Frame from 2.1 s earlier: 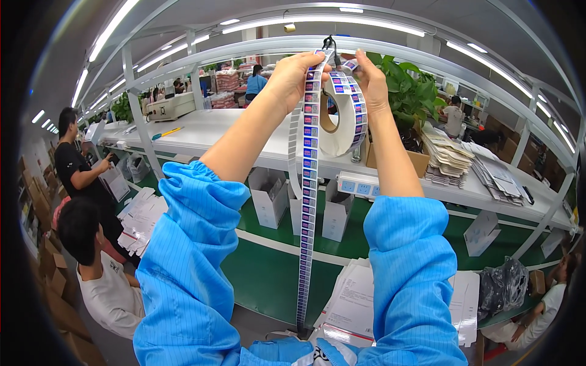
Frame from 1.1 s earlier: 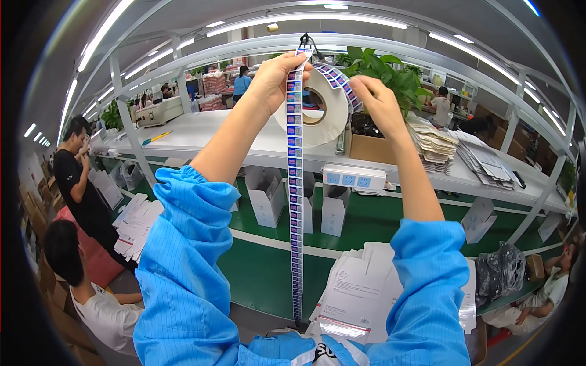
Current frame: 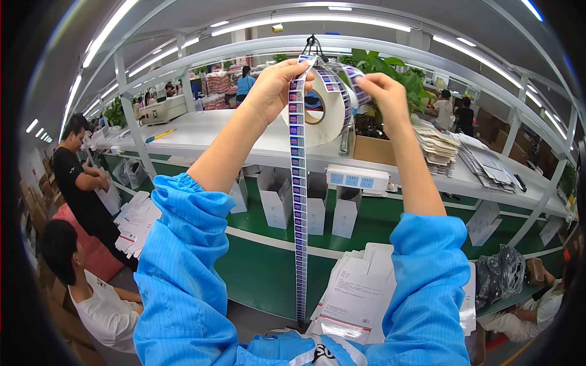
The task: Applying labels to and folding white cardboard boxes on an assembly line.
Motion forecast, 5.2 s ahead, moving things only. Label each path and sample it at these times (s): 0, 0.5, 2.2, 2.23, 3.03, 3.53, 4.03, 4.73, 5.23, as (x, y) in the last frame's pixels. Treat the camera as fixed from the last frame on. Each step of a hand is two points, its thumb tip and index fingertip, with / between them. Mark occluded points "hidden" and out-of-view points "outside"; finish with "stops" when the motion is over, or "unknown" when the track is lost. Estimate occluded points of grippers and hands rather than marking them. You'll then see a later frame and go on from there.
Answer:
strip of purple labels: (299, 183) (297, 189) (332, 299) (336, 307) (343, 333) (317, 320) (367, 315) (348, 311) (343, 322)
left hand: (305, 63)/(308, 65) (304, 66)/(307, 68) (291, 306)/(295, 314) (288, 311)/(292, 318) (297, 317)/(300, 323) (314, 332)/(317, 335) (335, 338)/(340, 332) (343, 331)/(347, 331) (344, 314)/(345, 313)
right hand: (356, 87)/(356, 86) (353, 177)/(350, 166) (333, 250)/(308, 245) (338, 251)/(312, 247) (361, 310)/(348, 292) (379, 306)/(359, 301) (372, 308)/(357, 312) (350, 319)/(348, 318) (356, 319)/(361, 310)

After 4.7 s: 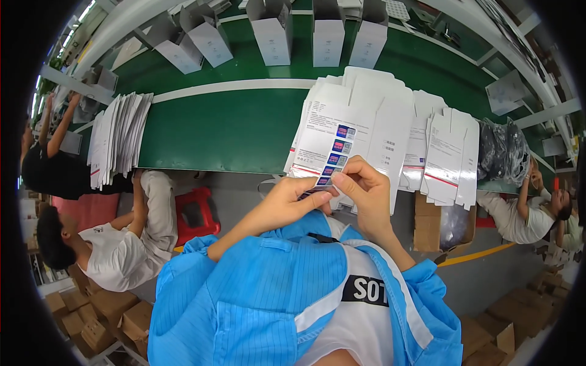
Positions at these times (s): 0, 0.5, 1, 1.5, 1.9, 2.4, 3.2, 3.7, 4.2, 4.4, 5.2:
strip of purple labels: (333, 165) (327, 184) (333, 192) (332, 196) (329, 198) (330, 199) (334, 196) (334, 199) (317, 191) (314, 190) (311, 191)
small purple sticker: hidden (338, 165) (341, 170) hidden hidden hidden (340, 183) (339, 191) (346, 188) (341, 186) (344, 192)
left hand: (329, 198)/(335, 195) (327, 172)/(330, 168) (337, 179)/(339, 172) (337, 183)/(338, 178) (336, 183)/(335, 180) (336, 183)/(334, 182) (328, 193)/(330, 191) (328, 198)/(329, 194) (315, 187)/(316, 183) stops
right hand: (337, 180)/(335, 176) (346, 180)/(352, 164) (350, 176)/(355, 171) (348, 180)/(349, 174) (348, 182)/(349, 178) (347, 183)/(347, 179) (354, 183)/(357, 172) (348, 180)/(350, 179) (352, 173)/(352, 174) (344, 169)/(345, 170) (342, 170)/(344, 173)

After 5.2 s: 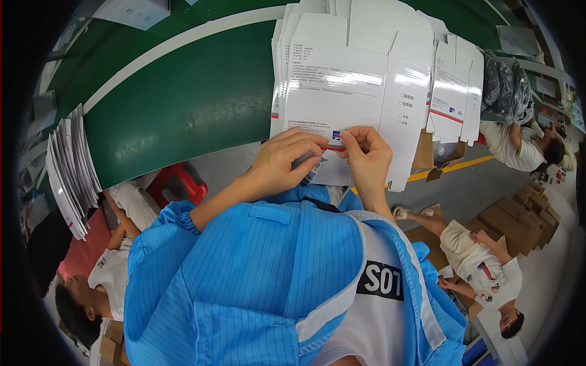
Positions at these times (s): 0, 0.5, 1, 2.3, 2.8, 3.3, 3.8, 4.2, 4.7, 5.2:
strip of purple labels: (311, 172) (311, 177) (309, 171) (335, 178) (328, 176) (317, 171) (316, 170) (316, 172) (314, 182) (304, 155)
flat white box with red stripe: (353, 95) (353, 95) (361, 98) (455, 92) (455, 92) (455, 92) (455, 92) (455, 92) (455, 92) hidden
flat white box with red stripe: hidden hidden hidden (355, 91) (355, 91) (355, 91) (355, 91) (355, 91) (358, 94) (440, 92)
small purple sticker: (337, 135) (337, 132) (447, 111) (447, 111) (447, 111) (447, 111) (447, 111) (447, 111) (447, 111) hidden
small purple sticker: hidden hidden hidden (341, 154) (338, 155) (348, 139) (337, 134) (336, 134) (343, 133) (434, 122)
left hand: (315, 160)/(315, 157) (317, 164)/(316, 161) (307, 146)/(304, 144) (334, 158)/(335, 149) (330, 156)/(323, 154) (320, 157)/(316, 153) (321, 158)/(316, 154) (322, 161)/(316, 157) (321, 169)/(315, 167) (296, 130)/(296, 134)
right hand: (344, 134)/(346, 134) (352, 131)/(361, 129) (409, 132)/(429, 123) (347, 164)/(351, 149) (348, 159)/(351, 153) (357, 138)/(357, 137) (343, 133)/(345, 134) (343, 132)/(344, 134) (405, 128)/(422, 124) (485, 129)/(488, 122)

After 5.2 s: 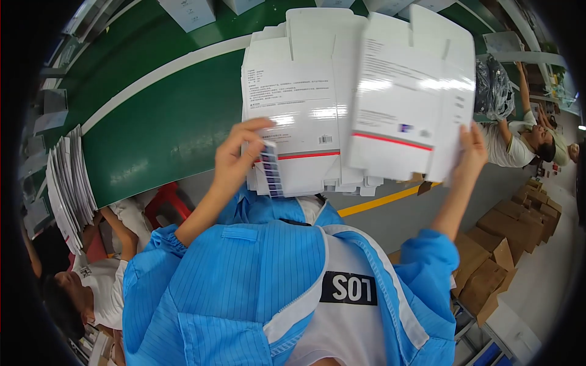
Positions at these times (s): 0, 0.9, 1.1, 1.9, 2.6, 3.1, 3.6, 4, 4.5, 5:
strip of purple labels: (271, 169) (251, 191) (242, 187) (290, 207) (284, 194) (285, 192) (285, 193) (286, 195) (288, 199) (295, 180)
flat white box with red stripe: (412, 99) (431, 99) (431, 99) (431, 99) (431, 99) (431, 99) (431, 99) (431, 99) (431, 99) hidden
flat white box with red stripe: (302, 108) (297, 110) (300, 106) (300, 106) (300, 106) (300, 106) (300, 106) (300, 106) (300, 109) (417, 81)
small purple sticker: (406, 129) (429, 121) (429, 121) (429, 121) (429, 121) (429, 121) (429, 121) (429, 121) (429, 121) hidden
small purple sticker: hidden hidden hidden (294, 187) (312, 153) (299, 153) (299, 152) (299, 152) (301, 148) (419, 112)
left hand: (263, 146)/(264, 150) (223, 142)/(231, 134) (204, 158)/(211, 150) (288, 195)/(287, 185) (283, 179)/(279, 179) (291, 180)/(282, 178) (291, 179)/(284, 177) (294, 181)/(287, 179) (296, 183)/(291, 181) (294, 163)/(295, 164)
right hand: (461, 127)/(464, 120) (350, 82)/(340, 88) (374, 89)/(365, 92) (299, 191)/(301, 178) (317, 155)/(318, 153) (303, 149)/(306, 149) (304, 148)/(307, 149) (303, 149)/(310, 146) (363, 118)/(379, 102) (464, 105)/(465, 97)

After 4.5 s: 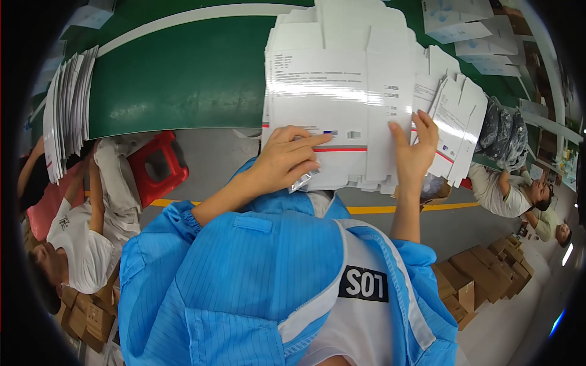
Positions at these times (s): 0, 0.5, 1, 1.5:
strip of purple labels: (301, 181) (318, 164) (327, 174) (318, 169)
flat white box with red stripe: (339, 95) (448, 108) (456, 128) (456, 128)
small purple sticker: (330, 134) (443, 136) (451, 148) (451, 148)
left hand: (314, 167)/(309, 164) (322, 146)/(322, 148) (333, 150)/(331, 149) (323, 159)/(318, 158)
right hand: (396, 124)/(415, 114) (485, 144)/(487, 138) (342, 157)/(347, 141) (345, 146)/(345, 141)

